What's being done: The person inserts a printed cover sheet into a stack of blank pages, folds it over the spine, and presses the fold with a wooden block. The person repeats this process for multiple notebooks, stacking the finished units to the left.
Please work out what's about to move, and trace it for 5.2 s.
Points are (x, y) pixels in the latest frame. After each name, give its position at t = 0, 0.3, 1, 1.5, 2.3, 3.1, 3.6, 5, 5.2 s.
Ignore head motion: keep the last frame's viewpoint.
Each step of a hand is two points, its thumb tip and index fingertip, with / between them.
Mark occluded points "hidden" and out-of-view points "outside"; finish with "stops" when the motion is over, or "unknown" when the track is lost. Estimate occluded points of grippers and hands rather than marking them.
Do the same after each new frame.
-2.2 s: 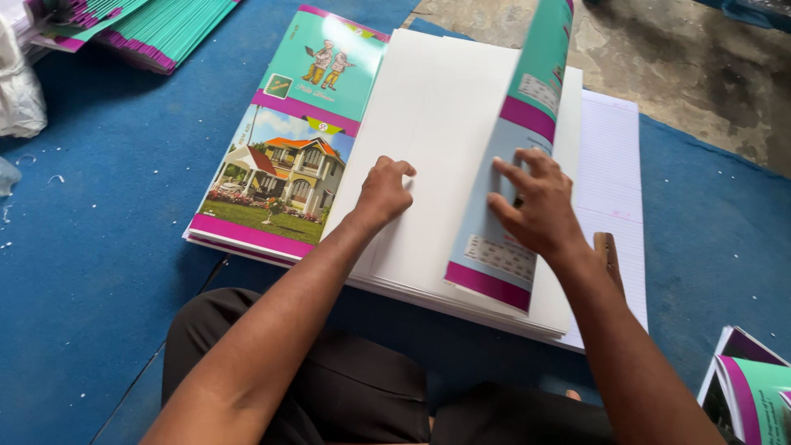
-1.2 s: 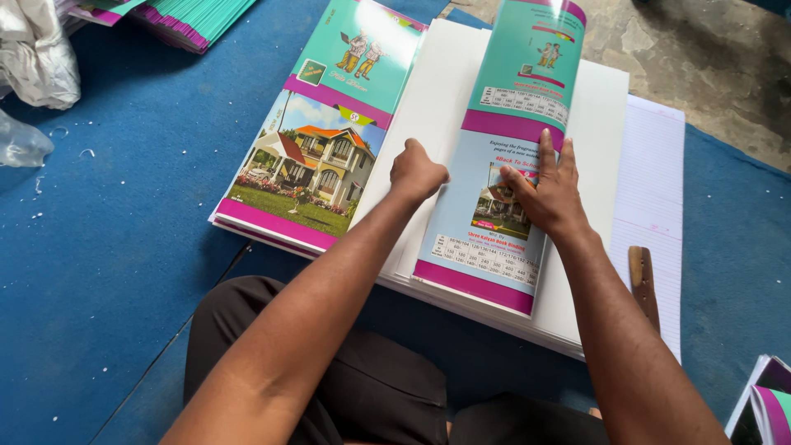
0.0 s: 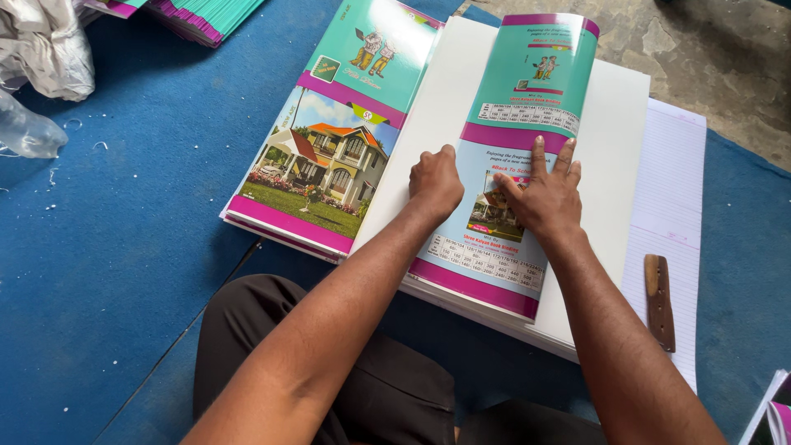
brown wooden block: (659, 302) (659, 302) (659, 302) (659, 302) (659, 302) (659, 302) (670, 304) (583, 173) (587, 145)
left hand: (446, 176)/(447, 165) (445, 180)/(442, 165) (445, 181)/(441, 165) (442, 181)/(440, 166) (476, 218)/(473, 187) (477, 237)/(480, 188) (470, 235)/(480, 185) (473, 233)/(484, 179) (473, 231)/(485, 178)
right hand: (495, 179)/(537, 140) (495, 181)/(539, 143) (495, 183)/(537, 146) (496, 184)/(536, 148) (495, 183)/(532, 152) (564, 197)/(568, 178) (641, 292)/(670, 279) (570, 193)/(563, 164) (579, 170)/(573, 141)

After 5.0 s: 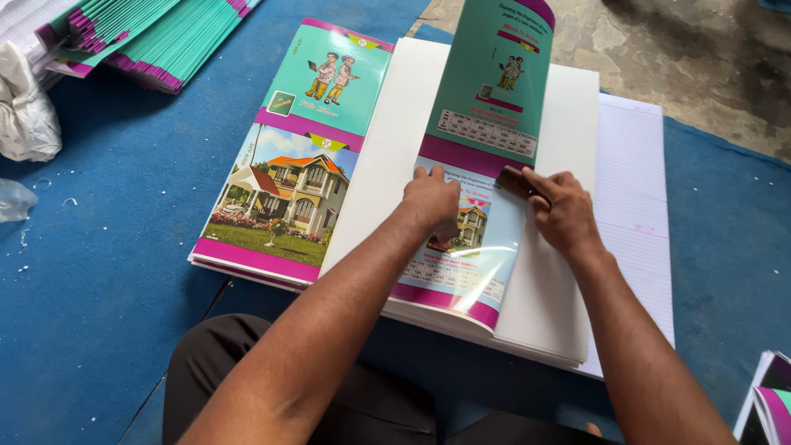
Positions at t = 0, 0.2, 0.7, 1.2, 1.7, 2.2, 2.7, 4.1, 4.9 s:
printed notebook cover sheet: (478, 164) (476, 164) (477, 175) (477, 169) (474, 164) (472, 166) (469, 167) (466, 172) (466, 176)
brown wooden block: (529, 188) (532, 158) (542, 104) (547, 63) (546, 54) (539, 92) (528, 160) (558, 300) (646, 313)
left hand: (443, 248)/(450, 192) (443, 246)/(451, 192) (445, 233)/(448, 191) (450, 231)/(448, 194) (444, 235)/(443, 192) (441, 234)/(445, 190) (436, 242)/(440, 188) (440, 218)/(443, 199) (502, 266)/(476, 198)
right hand: (535, 199)/(525, 171) (542, 175)/(533, 147) (548, 130)/(549, 105) (553, 94)/(561, 69) (549, 85)/(557, 64) (538, 121)/(541, 94) (525, 179)/(516, 155) (538, 287)/(522, 262) (615, 273)/(632, 248)

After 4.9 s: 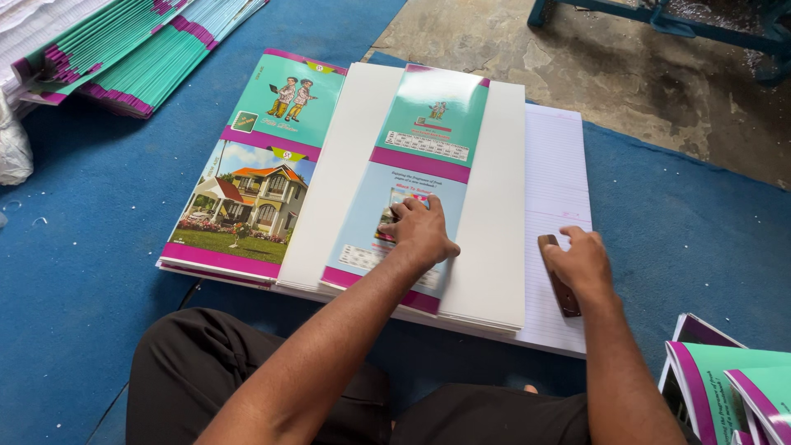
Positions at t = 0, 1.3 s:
printed notebook cover sheet: (417, 177) (327, 131)
left hand: (452, 254)/(428, 196) (272, 116)/(275, 113)
right hand: (551, 255)/(566, 234) (519, 246)/(531, 239)

